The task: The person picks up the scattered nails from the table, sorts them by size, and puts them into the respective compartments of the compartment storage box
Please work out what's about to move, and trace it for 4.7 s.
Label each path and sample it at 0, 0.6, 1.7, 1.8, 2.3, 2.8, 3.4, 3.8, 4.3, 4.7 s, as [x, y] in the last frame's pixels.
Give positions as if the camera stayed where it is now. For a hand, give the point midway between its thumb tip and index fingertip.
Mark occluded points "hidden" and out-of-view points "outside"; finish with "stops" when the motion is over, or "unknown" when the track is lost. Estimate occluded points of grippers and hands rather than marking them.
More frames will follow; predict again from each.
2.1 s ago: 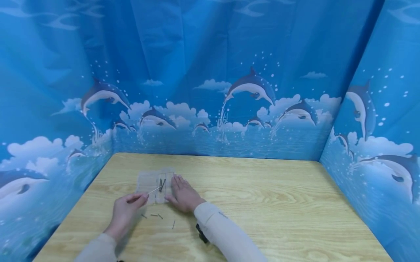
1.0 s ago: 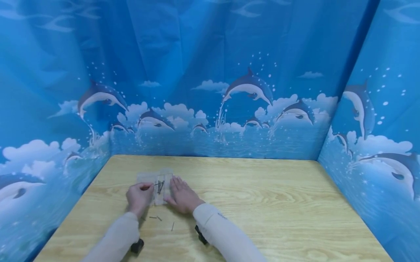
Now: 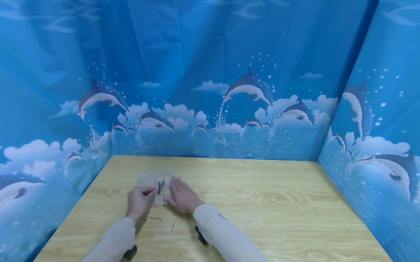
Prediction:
short metal nail: [143, 218] [143, 218] [143, 218] [143, 218] [143, 219] [144, 219] [139, 217] [143, 197] [155, 175] [164, 172]
left hand: [155, 191] [145, 201] [137, 220] [138, 219] [140, 218] [139, 219] [138, 217] [139, 197] [151, 175] [160, 171]

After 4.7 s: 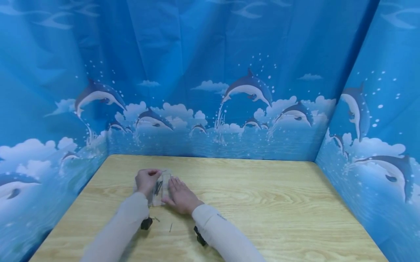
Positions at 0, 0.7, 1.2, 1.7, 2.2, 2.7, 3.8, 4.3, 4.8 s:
left hand: [158, 171] [162, 173] [163, 174] [163, 174] [160, 173] [153, 183] [143, 220] [145, 219] [147, 219]

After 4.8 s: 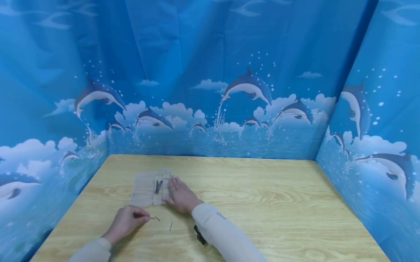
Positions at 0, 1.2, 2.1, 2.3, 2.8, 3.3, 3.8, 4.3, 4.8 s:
short metal nail: [152, 218] [146, 205] [158, 171] [160, 169] [163, 170] hidden hidden hidden hidden
left hand: [147, 219] [142, 206] [154, 171] [156, 168] [159, 169] [163, 173] stops

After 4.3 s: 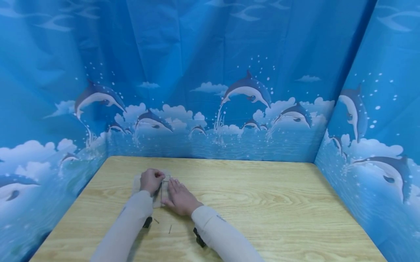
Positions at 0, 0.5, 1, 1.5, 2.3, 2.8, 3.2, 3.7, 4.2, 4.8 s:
short metal nail: [157, 221] [157, 221] [157, 221] [157, 221] [157, 221] [157, 221] [157, 221] [158, 221] [157, 222] [152, 213]
left hand: [163, 176] [161, 174] [156, 181] [153, 201] [153, 220] [155, 221] [155, 222] [154, 221] [154, 221] [150, 215]

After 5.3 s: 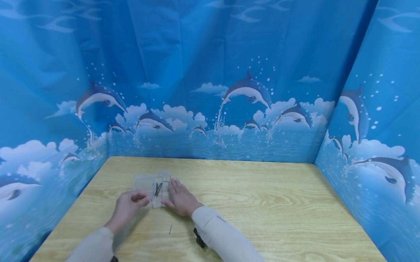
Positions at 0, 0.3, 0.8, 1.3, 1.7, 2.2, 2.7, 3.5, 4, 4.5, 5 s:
short metal nail: [150, 197] [153, 189] [159, 176] [163, 173] hidden hidden hidden hidden [165, 178] stops
left hand: [148, 198] [151, 188] [155, 176] [161, 172] [162, 175] [163, 175] [164, 175] [162, 176] [157, 183] [154, 209] [161, 231]

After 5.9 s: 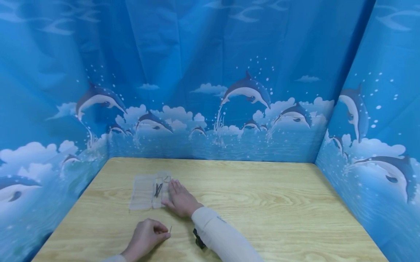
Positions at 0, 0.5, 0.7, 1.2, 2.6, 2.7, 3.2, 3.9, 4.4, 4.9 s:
short metal nail: [171, 230] [170, 230] [170, 229] [170, 229] [152, 191] [155, 186] [163, 175] [166, 175] hidden hidden
left hand: [168, 235] [168, 234] [167, 233] [165, 233] [151, 190] [153, 186] [159, 174] [163, 174] [163, 178] [164, 177]

